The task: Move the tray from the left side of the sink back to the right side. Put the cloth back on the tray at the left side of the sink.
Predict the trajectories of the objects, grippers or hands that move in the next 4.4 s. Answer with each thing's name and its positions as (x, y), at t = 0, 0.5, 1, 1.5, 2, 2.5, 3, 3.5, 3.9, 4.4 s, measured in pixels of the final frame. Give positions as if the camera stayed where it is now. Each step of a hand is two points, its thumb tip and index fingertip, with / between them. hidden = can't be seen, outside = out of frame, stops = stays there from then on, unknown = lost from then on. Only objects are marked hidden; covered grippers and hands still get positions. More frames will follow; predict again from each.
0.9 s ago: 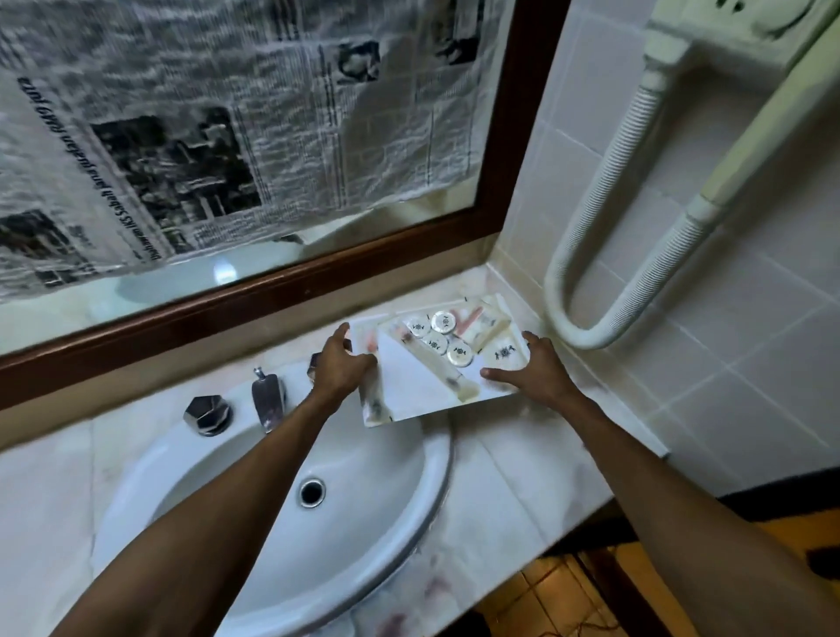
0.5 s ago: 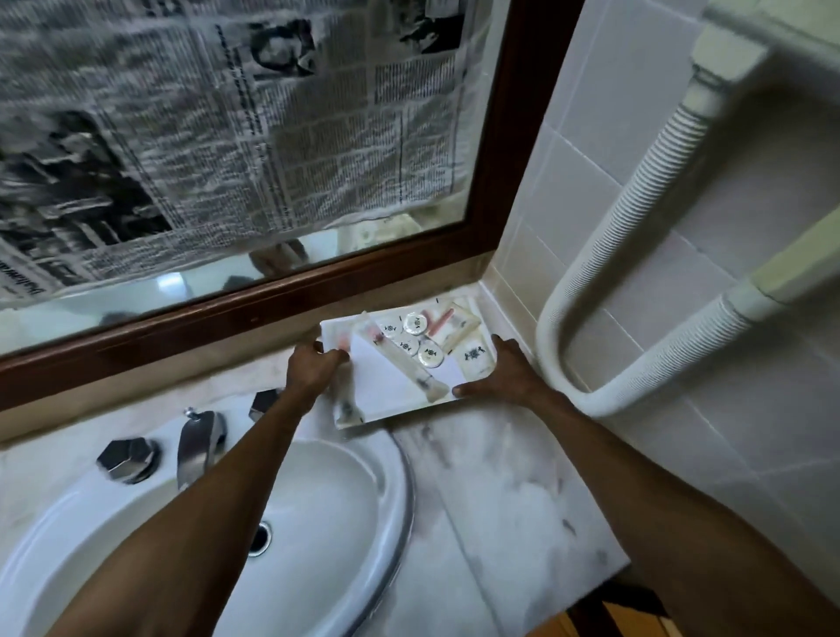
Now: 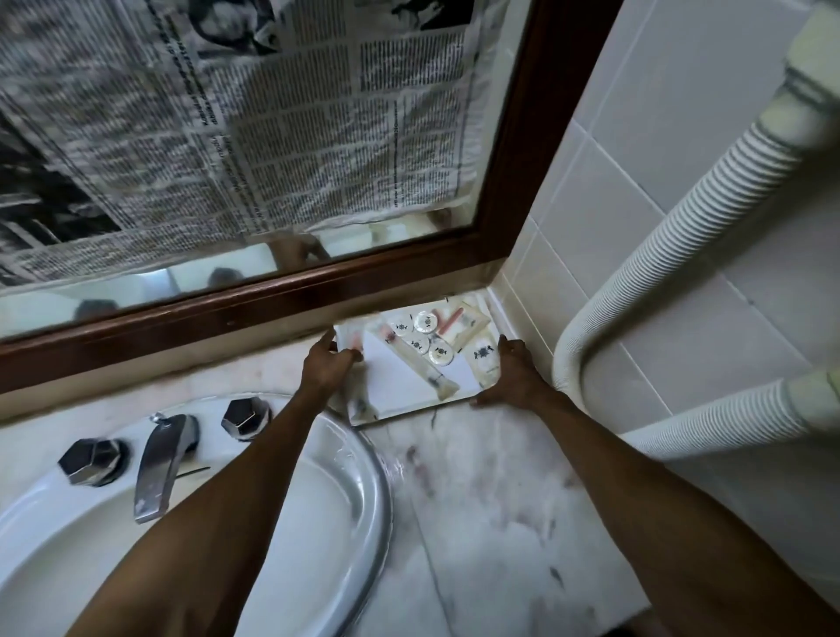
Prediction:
white tray of toiletries: (420, 359) (430, 352) (434, 345) (463, 318) (463, 318) hidden hidden hidden hidden hidden
left hand: (363, 352)/(339, 331) (380, 348)/(368, 334) (380, 343)/(350, 325) (101, 463)/(116, 437) outside outside outside outside outside outside
right hand: (464, 403)/(509, 336) (485, 392)/(510, 328) (495, 376)/(502, 330) (251, 359)/(248, 325) outside outside outside outside outside outside

